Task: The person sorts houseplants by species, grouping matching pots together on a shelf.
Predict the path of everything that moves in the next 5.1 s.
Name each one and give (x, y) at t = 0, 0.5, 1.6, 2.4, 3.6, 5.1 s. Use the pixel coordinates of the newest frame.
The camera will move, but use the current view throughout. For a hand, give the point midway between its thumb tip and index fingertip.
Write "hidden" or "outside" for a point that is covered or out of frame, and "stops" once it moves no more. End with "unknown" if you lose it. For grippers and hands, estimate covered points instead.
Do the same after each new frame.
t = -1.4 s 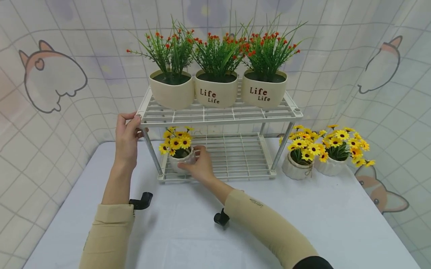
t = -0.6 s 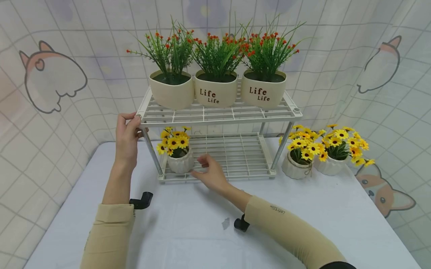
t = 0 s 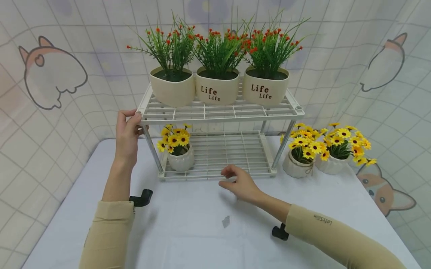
twine-tied white pot of yellow daisies: (302, 153) (302, 153) (301, 153) (303, 154) (307, 167) (249, 163)
right hand: (220, 176) (253, 178) (303, 162) (299, 156) (304, 168) (248, 164)

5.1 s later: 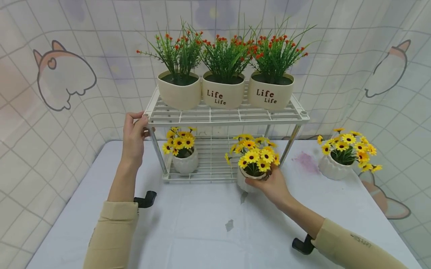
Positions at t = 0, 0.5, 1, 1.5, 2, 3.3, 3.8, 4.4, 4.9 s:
twine-tied white pot of yellow daisies: (253, 166) (237, 158) (226, 153) (221, 150) stops
right hand: (252, 167) (236, 160) (228, 154) (222, 151) (224, 154) (282, 172) (320, 166) (340, 164) (337, 159)

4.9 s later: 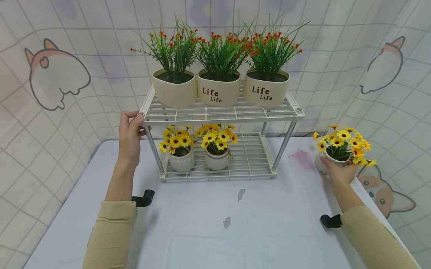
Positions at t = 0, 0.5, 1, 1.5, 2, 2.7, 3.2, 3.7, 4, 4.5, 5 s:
white pot of yellow daisies: (337, 153) (338, 153) (337, 156) (339, 161) (328, 172) (290, 175) (268, 166) (260, 157) (255, 153) (255, 147) (255, 147)
right hand: (333, 156) (332, 154) (332, 157) (331, 161) (317, 171) (284, 177) (264, 167) (256, 159) (252, 155) (253, 151) (254, 151)

